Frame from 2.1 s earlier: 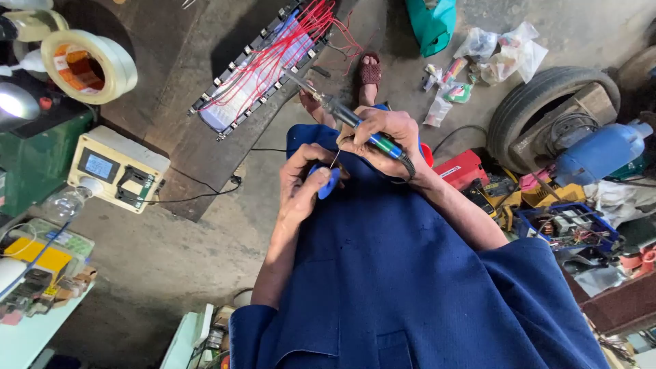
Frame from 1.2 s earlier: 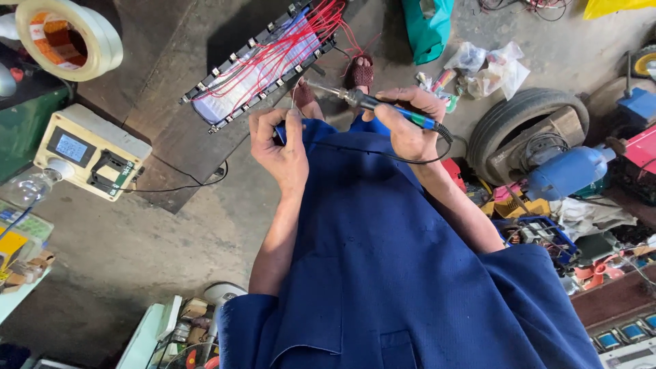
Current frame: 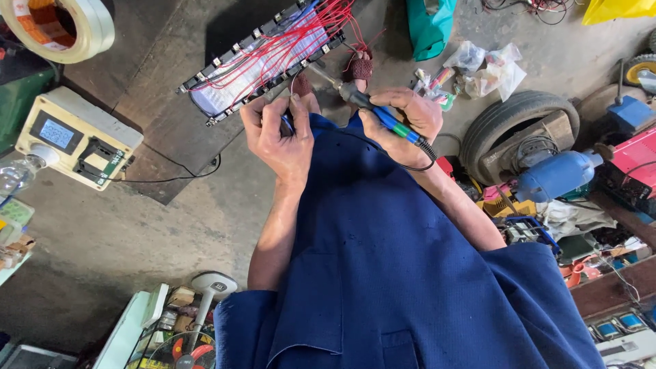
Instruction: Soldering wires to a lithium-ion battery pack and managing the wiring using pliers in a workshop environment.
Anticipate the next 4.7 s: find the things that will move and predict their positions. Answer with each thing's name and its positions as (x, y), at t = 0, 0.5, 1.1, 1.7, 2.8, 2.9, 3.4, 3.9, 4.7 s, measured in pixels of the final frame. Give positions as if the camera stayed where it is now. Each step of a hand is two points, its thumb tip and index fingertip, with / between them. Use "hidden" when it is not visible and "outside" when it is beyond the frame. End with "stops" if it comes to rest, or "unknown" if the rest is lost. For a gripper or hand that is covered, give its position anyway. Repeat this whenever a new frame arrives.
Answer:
right hand: (361, 111)/(375, 98) (357, 113)/(371, 103) (365, 105)/(373, 93) (387, 105)/(372, 93) (363, 109)/(375, 96) (363, 107)/(376, 95) (363, 108)/(376, 93) (364, 94)/(383, 92) (352, 106)/(379, 92)

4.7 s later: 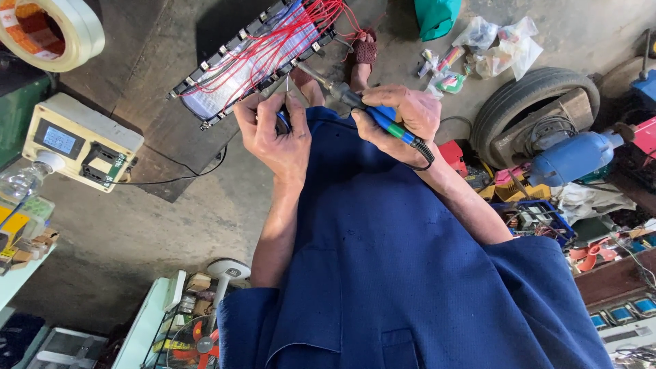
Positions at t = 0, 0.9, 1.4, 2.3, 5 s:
blue-green soldering iron: (371, 112) (368, 117) (369, 119) (410, 114) outside
blue spool of solder wire: (282, 121) (282, 122) (283, 120) (321, 154) (135, 100)
left hand: (285, 93)/(286, 100) (285, 94)/(287, 100) (283, 95)/(288, 101) (344, 153)/(343, 152) (147, 82)/(136, 87)
right hand: (344, 106)/(372, 91) (346, 119)/(367, 105) (349, 117)/(363, 106) (390, 116)/(390, 107) outside

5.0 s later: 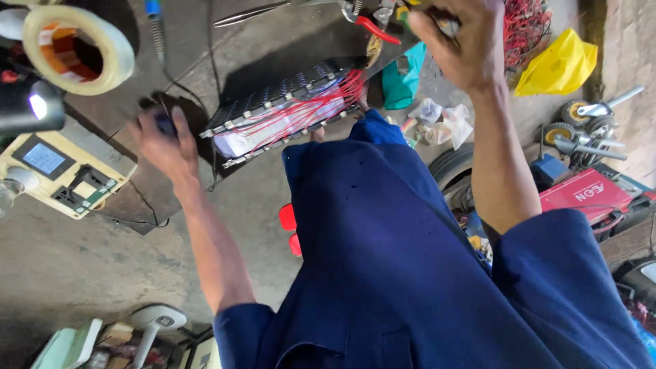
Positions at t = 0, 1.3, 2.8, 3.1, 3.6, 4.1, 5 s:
blue spool of solder wire: (164, 124) (183, 96) stops
thin red lead wire: hidden (352, 82) (359, 71) (364, 69) (352, 70) (357, 66) (448, 58)
left hand: (175, 109)/(161, 111) (312, 178)/(311, 171) (352, 57)/(354, 49) (354, 59)/(356, 48) (355, 59)/(356, 47) (358, 58)/(360, 46) (409, 68)/(411, 50)
right hand: (424, 14)/(432, 20) (355, 86)/(357, 85) (363, 83)/(357, 76) (373, 87)/(368, 84) (344, 84)/(353, 98) (352, 78)/(353, 79) (460, 64)/(457, 84)

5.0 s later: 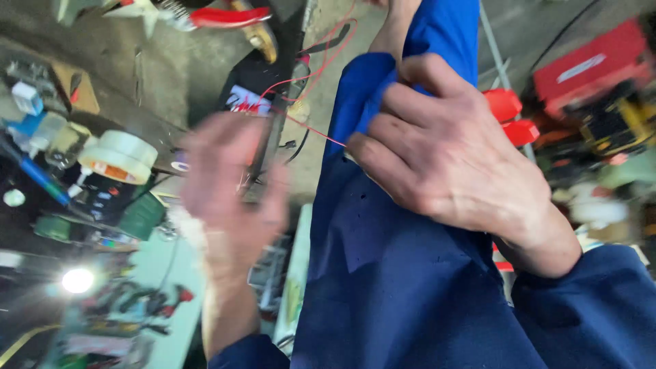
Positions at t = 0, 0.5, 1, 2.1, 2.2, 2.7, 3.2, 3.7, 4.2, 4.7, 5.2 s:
thin red lead wire: (316, 132) (208, 238) (237, 259) (203, 196) (205, 195) (199, 182) (201, 176) (191, 185) (195, 157) (199, 167) (198, 172)
left hand: (284, 146)/(269, 119) (263, 218)/(260, 204) (225, 218)/(232, 210) (204, 201)/(186, 202) (195, 205)/(186, 198) (195, 196)/(190, 189) (200, 167)/(202, 180) (186, 196)/(178, 205) (201, 187)/(208, 183) (204, 191)/(210, 190) (197, 191)/(209, 188)
right hand: (344, 134)/(377, 150) (144, 304)/(178, 299) (154, 236)/(181, 187) (246, 183)/(222, 187) (246, 183)/(231, 186) (244, 184)/(228, 196) (249, 184)/(233, 196) (247, 176)/(233, 192) (257, 169)/(240, 185) (228, 198)/(205, 190) unknown

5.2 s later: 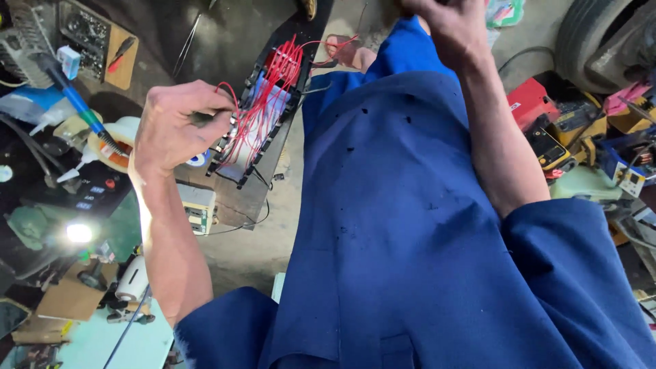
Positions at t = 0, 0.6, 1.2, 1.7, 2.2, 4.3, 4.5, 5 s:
thin red lead wire: (229, 89) (238, 81) (313, 108) (360, 80) (373, 68) (330, 25) (330, 26) (344, 44)
left hand: (223, 111)/(235, 108) (221, 108)/(233, 110) (283, 138)/(289, 134) (362, 125)/(363, 117) (360, 109)/(355, 101) outside (387, 13)/outside (375, 42)/(370, 25)

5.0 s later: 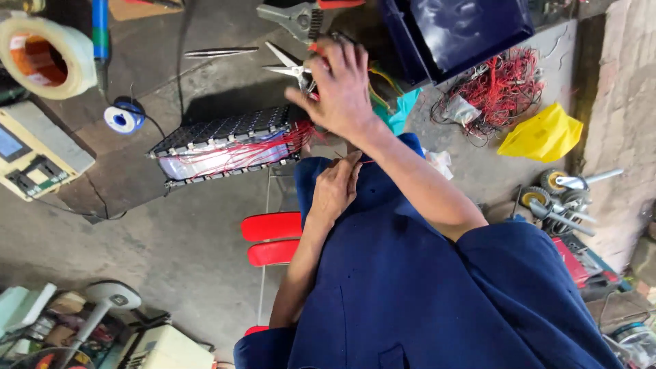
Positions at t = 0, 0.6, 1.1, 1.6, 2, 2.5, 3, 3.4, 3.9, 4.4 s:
thin red lead wire: (343, 156) (334, 144) (339, 136) stops
grey wire stripper with red handles: (299, 18) (356, 50) (380, 160) (372, 160) (371, 162) (373, 163) (375, 164) (375, 162) stops
left hand: (355, 166)/(360, 156) (346, 154)/(348, 151) (352, 151)/(355, 149) stops
right hand: (286, 88)/(313, 63) (358, 66)/(363, 45) (377, 182)/(375, 182) (377, 180)/(366, 171) (376, 180)/(364, 166) (378, 182)/(365, 172) (379, 182)/(368, 177) (380, 182)/(367, 175) (377, 177)/(366, 160) (377, 179)/(364, 161)

